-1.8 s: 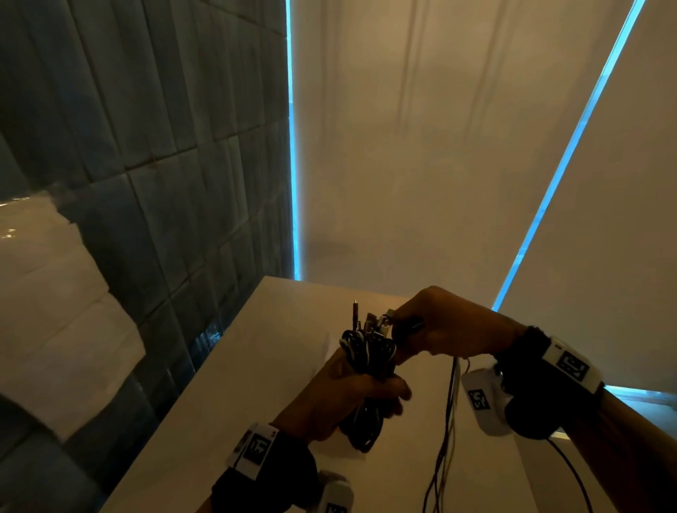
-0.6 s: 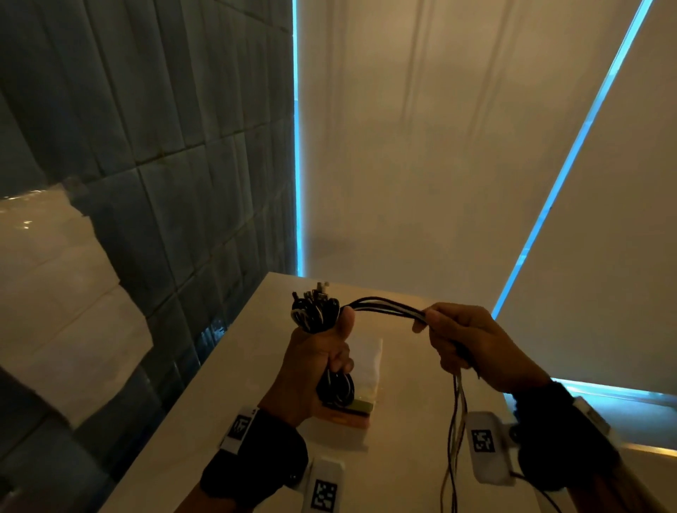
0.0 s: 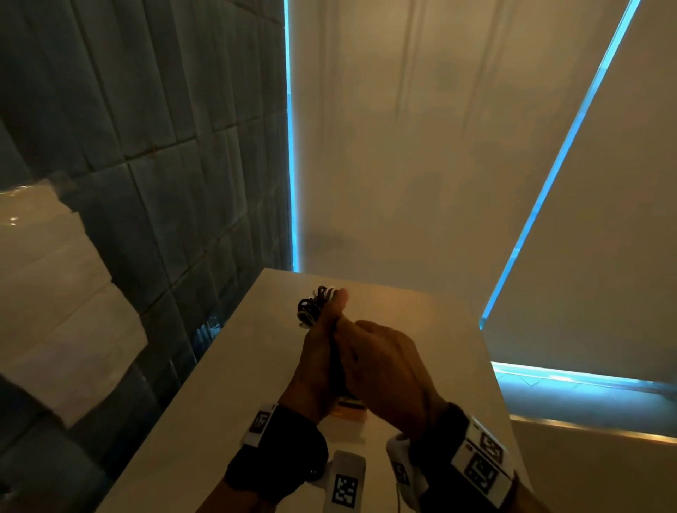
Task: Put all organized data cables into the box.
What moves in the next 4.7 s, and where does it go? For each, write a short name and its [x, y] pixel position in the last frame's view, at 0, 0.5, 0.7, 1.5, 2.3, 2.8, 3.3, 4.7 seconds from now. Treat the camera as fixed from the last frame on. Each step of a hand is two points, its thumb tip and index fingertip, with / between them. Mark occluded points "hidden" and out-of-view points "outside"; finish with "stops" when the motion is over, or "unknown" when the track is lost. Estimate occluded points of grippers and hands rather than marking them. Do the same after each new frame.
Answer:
bundle of black and white data cables: [320, 317] [290, 296] [307, 298] [335, 325] [370, 360] [352, 351] [345, 343] [341, 306]
left hand: [345, 299]/[362, 320] [306, 275]/[301, 283] [326, 277]/[324, 276] [355, 296]/[343, 310] [404, 367]/[411, 349] [383, 344]/[374, 341] [365, 309]/[362, 315] [365, 294]/[352, 289]
right hand: [339, 347]/[339, 347] [364, 392]/[362, 414] [394, 367]/[373, 371] [368, 371]/[378, 401] [394, 343]/[391, 342] [404, 292]/[411, 310] [409, 258]/[392, 279] [363, 353]/[350, 378]

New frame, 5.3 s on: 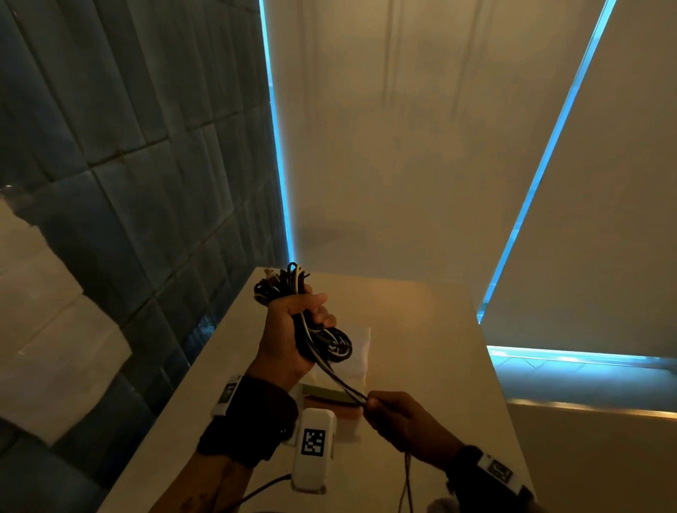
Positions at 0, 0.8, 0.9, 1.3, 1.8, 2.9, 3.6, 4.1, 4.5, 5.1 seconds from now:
bundle of black and white data cables: [305, 316] [346, 359] [344, 359] [329, 367] [321, 360] [312, 362] [307, 343] [298, 322] [310, 323] [304, 324]
left hand: [327, 302]/[308, 298] [376, 358]/[390, 337] [376, 356]/[381, 345] [364, 360]/[363, 352] [353, 361]/[341, 352] [334, 326]/[335, 339] [328, 322]/[321, 332] [316, 311]/[302, 322] [333, 314]/[323, 314] [320, 306]/[308, 314]
right hand: [363, 396]/[372, 425] [383, 316]/[383, 326] [378, 317]/[381, 323] [399, 287]/[442, 304] [361, 335]/[360, 344] [330, 316]/[333, 326] [320, 351]/[322, 346] [351, 404]/[350, 430] [357, 368]/[343, 394] [351, 393]/[357, 424]

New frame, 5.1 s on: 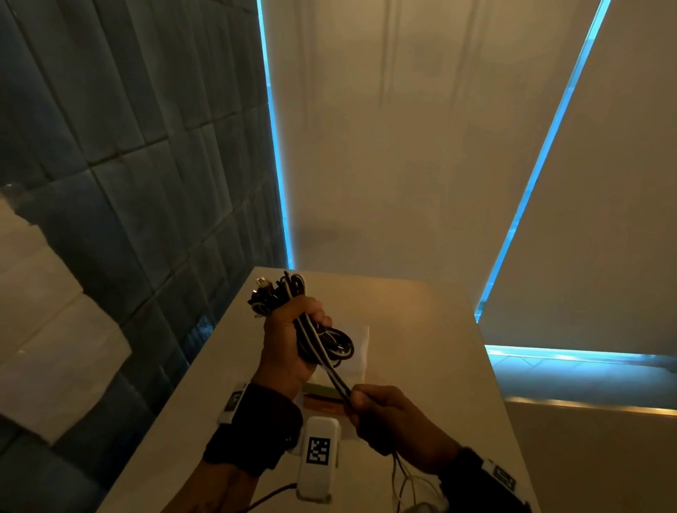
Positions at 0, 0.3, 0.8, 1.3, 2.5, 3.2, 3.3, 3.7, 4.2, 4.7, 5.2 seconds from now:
bundle of black and white data cables: [304, 320] [317, 345] [334, 351] [327, 361] [327, 355] [310, 340] [298, 327] [289, 326] [292, 323] [295, 319] [324, 361]
left hand: [319, 303]/[307, 310] [334, 334]/[326, 316] [350, 361]/[366, 345] [351, 360]/[352, 353] [355, 344]/[352, 340] [337, 315]/[330, 321] [322, 309]/[310, 315] [306, 318]/[295, 321] [311, 318]/[305, 311] [312, 311]/[296, 313] [343, 369]/[339, 353]
right hand: [350, 388]/[356, 418] [354, 392]/[363, 411] [356, 355]/[359, 343] [356, 328]/[361, 319] [341, 288]/[345, 307] [330, 339]/[325, 344] [329, 347]/[339, 359] [354, 428]/[340, 415] [344, 362]/[341, 393] [341, 400]/[343, 434] [360, 367]/[369, 377]

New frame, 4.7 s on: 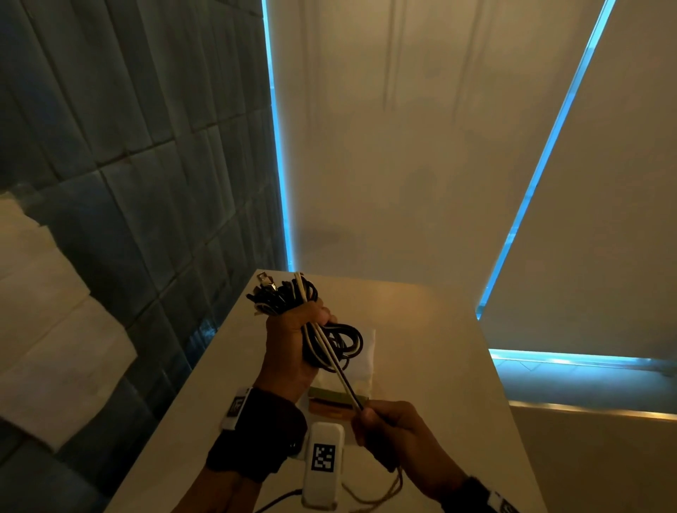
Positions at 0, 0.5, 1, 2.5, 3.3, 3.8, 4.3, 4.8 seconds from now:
bundle of black and white data cables: [311, 324] [341, 367] [342, 378] [345, 358] [361, 378] [355, 419] [259, 460] [225, 435]
left hand: [328, 316]/[312, 317] [362, 374]/[358, 358] [363, 382]/[385, 361] [372, 352]/[380, 334] [395, 384]/[388, 352] [381, 435]/[384, 428] [284, 469]/[285, 451] [244, 445]/[243, 435]
right hand: [359, 406]/[361, 440] [376, 373]/[384, 382] [373, 343]/[376, 343] [363, 323]/[373, 325] [349, 370]/[344, 306] [331, 404]/[338, 336] [367, 409]/[363, 409] [332, 432]/[328, 436]

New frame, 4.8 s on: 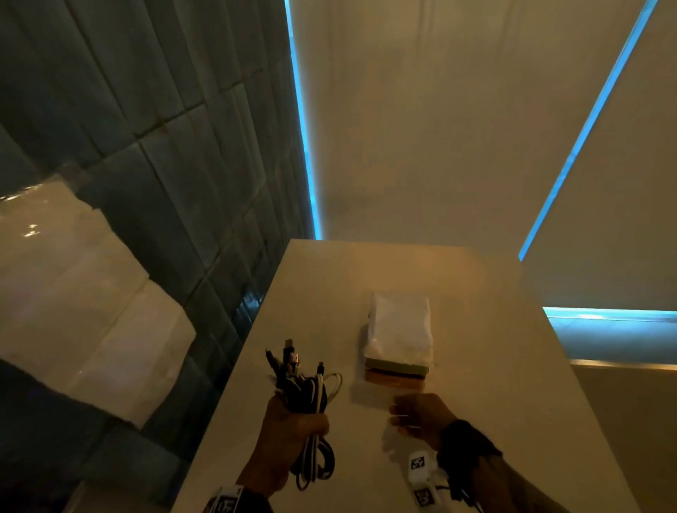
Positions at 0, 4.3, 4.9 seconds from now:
bundle of black and white data cables: [305, 415] [390, 403] [389, 405]
right hand: [397, 403]/[393, 406] [379, 409]/[381, 396] [372, 407]/[393, 390]

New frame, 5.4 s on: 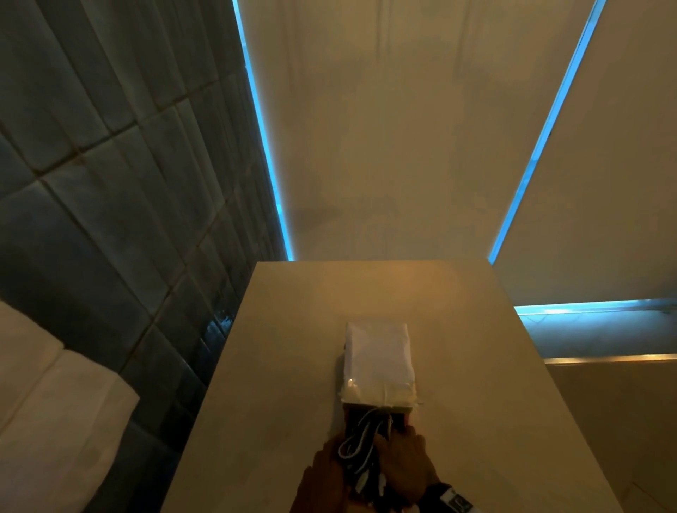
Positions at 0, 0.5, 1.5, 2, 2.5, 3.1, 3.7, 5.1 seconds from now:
bundle of black and white data cables: [370, 455] [373, 456] [380, 457] [383, 461] [381, 462] [379, 457] [376, 457] [379, 448]
left hand: [354, 458]/[331, 425] [353, 452]/[355, 455] [360, 447]/[344, 436] [358, 455]/[372, 421] [366, 457]/[372, 425] [358, 446]/[370, 424] [352, 449]/[365, 416] [387, 469]/[377, 451]
right hand: [386, 427]/[379, 425] [396, 427]/[393, 436] [396, 429]/[414, 449] [388, 430]/[402, 445] [393, 417]/[410, 445] [392, 429]/[405, 448] [403, 475]/[408, 471] [386, 448]/[395, 455]

